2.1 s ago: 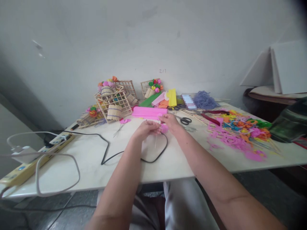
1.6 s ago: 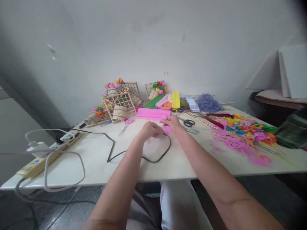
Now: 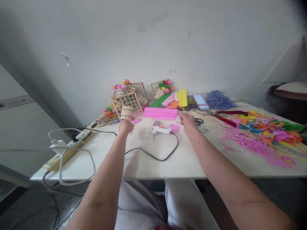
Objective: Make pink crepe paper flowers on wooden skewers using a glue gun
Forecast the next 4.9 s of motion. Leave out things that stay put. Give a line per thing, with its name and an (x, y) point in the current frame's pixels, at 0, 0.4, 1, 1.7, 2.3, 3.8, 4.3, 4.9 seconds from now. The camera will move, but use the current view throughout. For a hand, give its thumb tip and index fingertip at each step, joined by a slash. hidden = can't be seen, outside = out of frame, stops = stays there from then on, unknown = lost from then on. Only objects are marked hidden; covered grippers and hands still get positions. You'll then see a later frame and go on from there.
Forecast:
wooden skewer with pink paper flower: (178, 118) (177, 118) (173, 118) (170, 119) (174, 117) (170, 121) stops
pink crepe paper petal: hidden (131, 123) (163, 117) (166, 118) (167, 116) (168, 118) hidden hidden
left hand: (132, 126)/(132, 126) (131, 127)/(129, 124) (165, 116)/(164, 118) (170, 118)/(168, 120) (164, 114)/(164, 117) unknown
right hand: (178, 111)/(181, 116) (174, 116)/(178, 117) (171, 117)/(174, 118) (172, 114)/(169, 119) (174, 115)/(175, 114) (171, 120)/(171, 119) (187, 123)/(186, 123) (186, 120)/(186, 122)

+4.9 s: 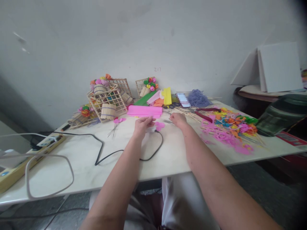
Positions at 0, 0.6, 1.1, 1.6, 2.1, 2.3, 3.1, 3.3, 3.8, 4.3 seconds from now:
left hand: (152, 117)/(154, 118) (152, 117)/(154, 118) (158, 122)/(159, 122) (158, 121)/(158, 122) (157, 121)/(158, 122) (157, 121)/(158, 122) (149, 116)/(149, 116) (149, 116)/(149, 116) (145, 115)/(144, 117) (146, 115)/(145, 117)
right hand: (171, 118)/(171, 120) (162, 115)/(162, 115) (158, 116)/(158, 115) (158, 115)/(158, 116) (157, 115)/(159, 116) (156, 114)/(159, 116) (153, 121)/(154, 123) (152, 122)/(153, 124) (153, 124)/(154, 126) (152, 126)/(153, 126)

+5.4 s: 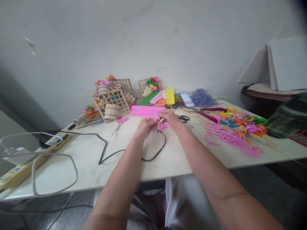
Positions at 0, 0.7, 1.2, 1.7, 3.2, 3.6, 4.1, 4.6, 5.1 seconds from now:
white hot glue gun: (152, 129) (152, 129) (152, 129) (152, 129) (160, 109) stops
wooden skewer with pink paper flower: (157, 121) (159, 122) (159, 122) (154, 119) (146, 123) stops
left hand: (158, 120)/(158, 121) (160, 121)/(159, 123) (161, 121)/(160, 123) (153, 117)/(152, 119) (145, 118)/(145, 119) stops

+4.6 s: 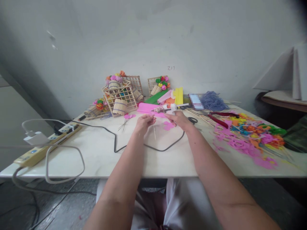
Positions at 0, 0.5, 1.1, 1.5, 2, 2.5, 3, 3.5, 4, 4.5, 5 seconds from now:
white hot glue gun: (170, 107) (170, 107) (169, 107) (169, 108) (166, 112) (155, 125) (160, 128) stops
wooden skewer with pink paper flower: (154, 121) (154, 121) (154, 121) (153, 120) (151, 119) (143, 112) (151, 116) (153, 117) stops
left hand: (154, 116)/(153, 117) (154, 116)/(153, 117) (154, 116)/(153, 117) (153, 116)/(152, 116) (150, 114)/(149, 115) (145, 110)/(144, 109) (151, 113)/(151, 113) (154, 114)/(154, 115) stops
right hand: (166, 115)/(171, 120) (165, 115)/(171, 120) (165, 115)/(171, 120) (165, 116)/(171, 120) (163, 118)/(167, 118) (155, 129)/(155, 123) (165, 119)/(165, 119) (181, 124)/(182, 123) (182, 123)/(182, 123) (182, 122)/(181, 123) (183, 120)/(181, 121)

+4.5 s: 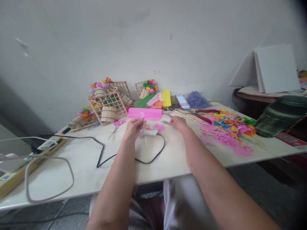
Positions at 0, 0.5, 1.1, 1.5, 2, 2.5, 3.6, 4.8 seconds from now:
wooden skewer with pink paper flower: (144, 122) (144, 122) (144, 122) (144, 122) (145, 122) (144, 122) (153, 122) (154, 124)
left hand: (144, 119)/(143, 120) (144, 119)/(143, 120) (145, 119)/(144, 120) (145, 119)/(144, 120) (145, 119)/(144, 120) (145, 119)/(144, 121) (154, 124)/(154, 125) (154, 124)/(154, 125)
right hand: (172, 123)/(171, 124) (172, 121)/(170, 122) (172, 120)/(169, 122) (171, 120)/(169, 121) (171, 121)/(170, 121) (171, 119)/(168, 119) (154, 118)/(156, 119) (155, 116)/(157, 117)

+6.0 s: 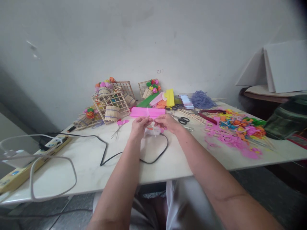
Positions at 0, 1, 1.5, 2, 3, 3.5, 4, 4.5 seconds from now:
white hot glue gun: (153, 132) (153, 132) (153, 132) (153, 132) (153, 132) (147, 132) (145, 132) (159, 112)
wooden skewer with pink paper flower: (151, 119) (151, 121) (151, 122) (151, 121) (147, 120) (142, 119) (139, 118) (141, 120)
left hand: (150, 118)/(148, 119) (148, 118)/(148, 118) (148, 118)/(147, 118) (148, 117)/(147, 118) (147, 117)/(147, 117) (142, 116)/(142, 114) (139, 115)/(138, 114) (141, 116)/(140, 116)
right hand: (154, 120)/(156, 123) (154, 127)/(155, 127) (153, 129)/(154, 129) (153, 130)/(154, 131) (150, 131)/(151, 133) (153, 132)/(151, 126) (151, 134)/(150, 128) (160, 119)/(161, 119)

